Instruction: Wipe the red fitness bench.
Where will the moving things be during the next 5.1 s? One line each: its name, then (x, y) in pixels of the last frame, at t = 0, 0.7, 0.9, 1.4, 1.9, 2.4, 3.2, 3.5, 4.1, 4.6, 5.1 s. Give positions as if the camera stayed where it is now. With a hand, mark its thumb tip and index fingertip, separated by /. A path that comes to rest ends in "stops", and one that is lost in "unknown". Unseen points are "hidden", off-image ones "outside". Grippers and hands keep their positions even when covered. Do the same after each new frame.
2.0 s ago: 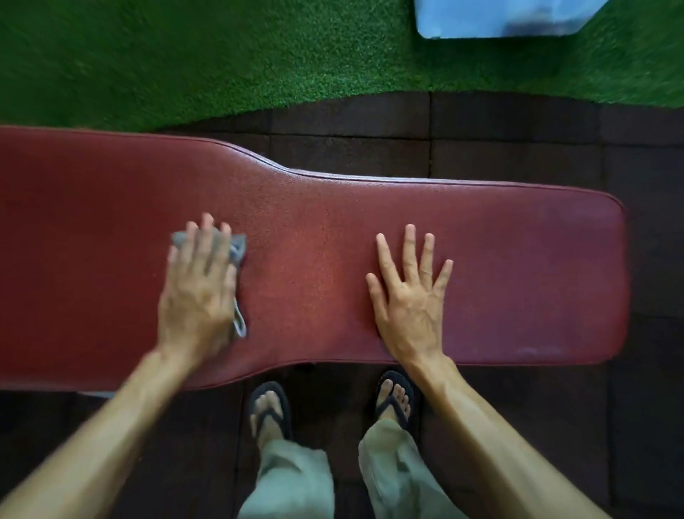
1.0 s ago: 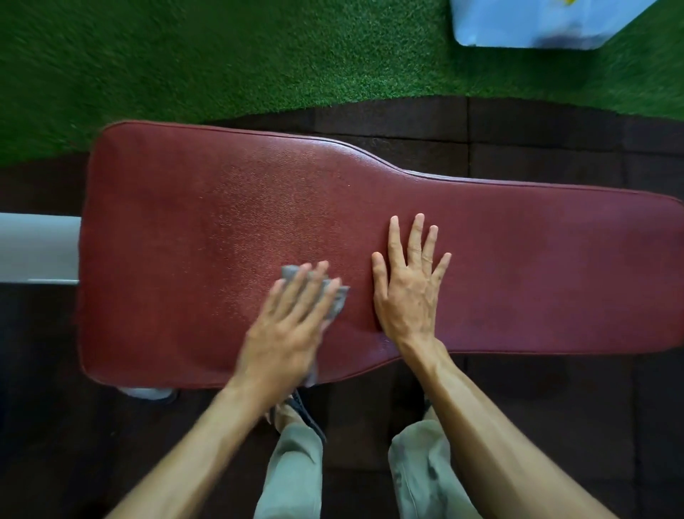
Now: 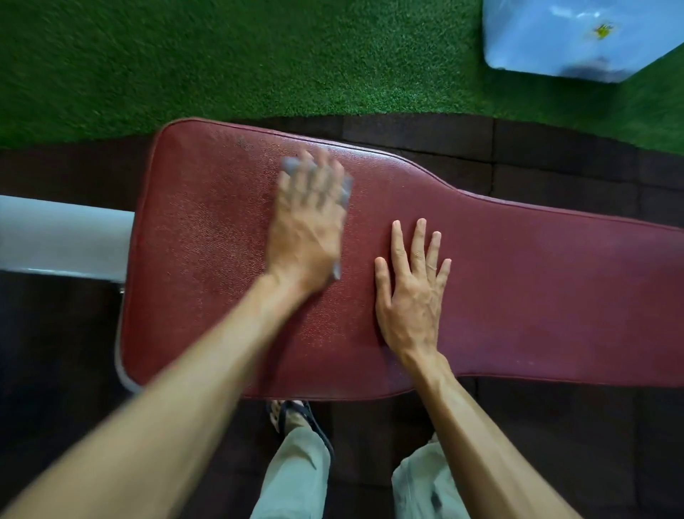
grey folded rag: (316, 203) (429, 306) (392, 313) (505, 337) (570, 288) (564, 253) (653, 280) (575, 349) (673, 303) outside (652, 324)
left hand: (343, 228)/(340, 183) (443, 325)/(456, 281) (405, 314)/(412, 271) (519, 351)/(516, 308) (596, 303)/(592, 264) (591, 257)/(585, 219) (675, 302)/(673, 267) (592, 342)/(582, 304) (662, 288)/(659, 250) (594, 288)/(581, 248) (599, 289)/(585, 249)
right hand: (385, 263)/(404, 227) (510, 296)/(525, 261) (545, 310)/(559, 274) (581, 306)/(591, 271) (611, 313)/(619, 278) (647, 311)/(658, 275) (681, 314)/outside (678, 315)/outside outside outside (629, 335)/(641, 302)

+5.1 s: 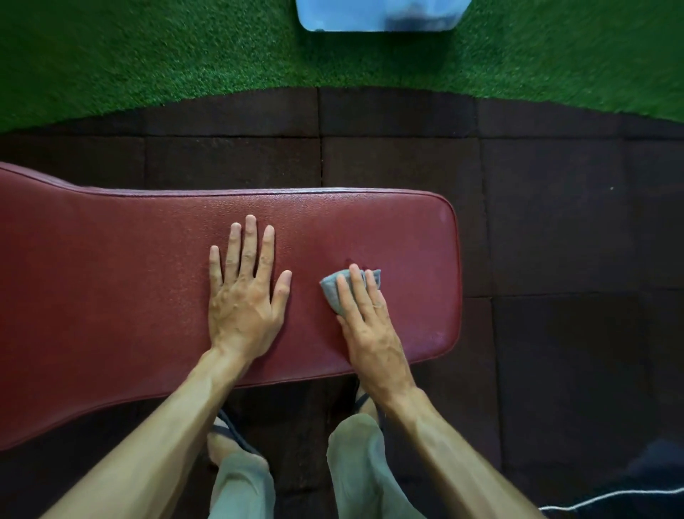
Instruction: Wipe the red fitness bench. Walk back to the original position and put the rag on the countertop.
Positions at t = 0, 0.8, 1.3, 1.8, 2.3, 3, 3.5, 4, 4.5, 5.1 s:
grey folded rag: (353, 302) outside outside outside outside outside outside outside outside outside
left hand: (283, 275)/(262, 231) outside outside outside outside outside outside outside outside outside
right hand: (343, 316)/(346, 278) outside outside outside outside outside outside outside outside outside

